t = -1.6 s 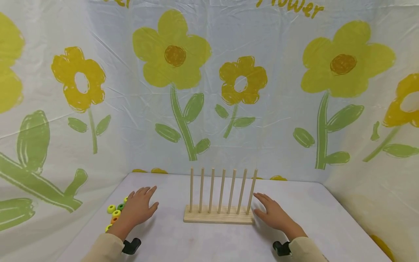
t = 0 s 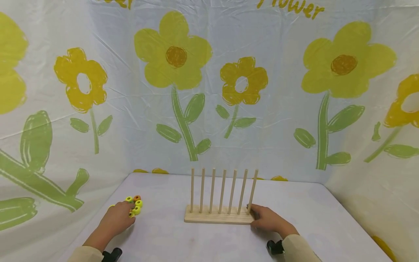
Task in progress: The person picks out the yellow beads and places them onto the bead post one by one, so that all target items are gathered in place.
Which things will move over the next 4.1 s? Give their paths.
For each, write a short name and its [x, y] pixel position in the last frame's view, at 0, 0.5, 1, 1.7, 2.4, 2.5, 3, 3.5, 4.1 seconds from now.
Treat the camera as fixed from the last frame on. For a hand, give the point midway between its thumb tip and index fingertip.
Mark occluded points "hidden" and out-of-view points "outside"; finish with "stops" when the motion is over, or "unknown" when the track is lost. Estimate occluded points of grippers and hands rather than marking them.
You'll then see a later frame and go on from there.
yellow bead: [132, 214] [132, 214] [133, 214] [139, 209] [162, 201] [166, 199] [178, 193] [187, 190] [198, 185]
left hand: [133, 216] [131, 221] [131, 221] [140, 213] [164, 203] [167, 201] [180, 196] [189, 192] [200, 186]

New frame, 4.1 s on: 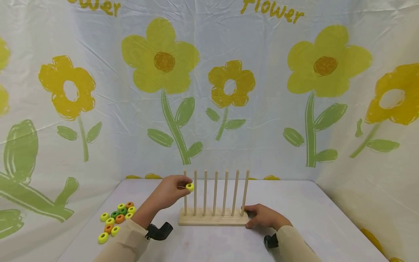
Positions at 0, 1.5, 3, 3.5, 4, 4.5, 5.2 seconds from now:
yellow bead: [190, 187] [221, 169] [247, 168] [249, 168] [248, 170] [242, 214] [242, 214]
left hand: [192, 188] [224, 169] [250, 168] [252, 169] [252, 170] [250, 173] [227, 176]

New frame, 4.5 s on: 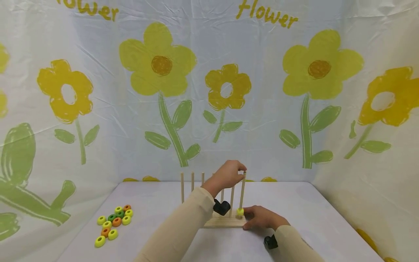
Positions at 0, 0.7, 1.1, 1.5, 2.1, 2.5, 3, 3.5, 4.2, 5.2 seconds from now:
left hand: [247, 174] [224, 177] [209, 178] [197, 179] [174, 186] [165, 192] [157, 199] [150, 205] [141, 211] [132, 214]

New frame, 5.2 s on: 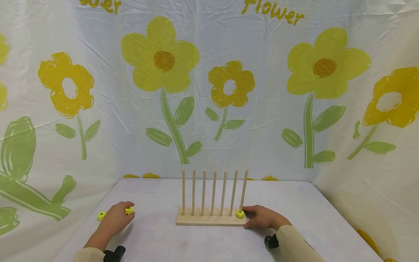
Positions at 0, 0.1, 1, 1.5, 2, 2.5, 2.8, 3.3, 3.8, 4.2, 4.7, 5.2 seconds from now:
yellow bead: [126, 215] [126, 215] [126, 215] [128, 215] [131, 214] [139, 213] [146, 210] [156, 208] [164, 205] [173, 205] [184, 205] [196, 203]
left hand: [133, 211] [132, 212] [128, 219] [128, 219] [134, 217] [141, 214] [148, 212] [158, 209] [166, 207] [175, 206] [186, 205] [197, 203]

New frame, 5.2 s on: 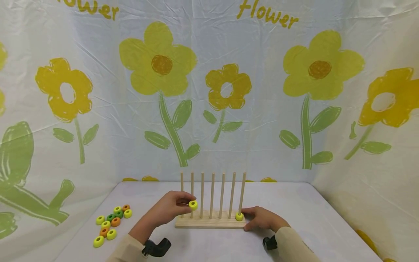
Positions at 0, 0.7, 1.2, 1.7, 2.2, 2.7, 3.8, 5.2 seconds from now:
yellow bead: [193, 205] [212, 198] [224, 191] [230, 182] [235, 172] [240, 169] [245, 171] [239, 212]
left hand: [195, 205] [215, 200] [227, 193] [233, 183] [237, 171] [244, 169] [248, 171] [236, 171]

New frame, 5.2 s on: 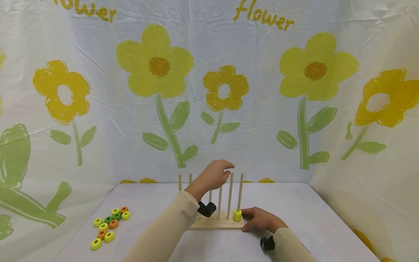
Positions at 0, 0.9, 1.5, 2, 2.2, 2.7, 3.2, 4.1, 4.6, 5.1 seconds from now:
left hand: [234, 171] [206, 172] [185, 175] [170, 179] [165, 182] [152, 189] [143, 196] [135, 210] [132, 215] [130, 217]

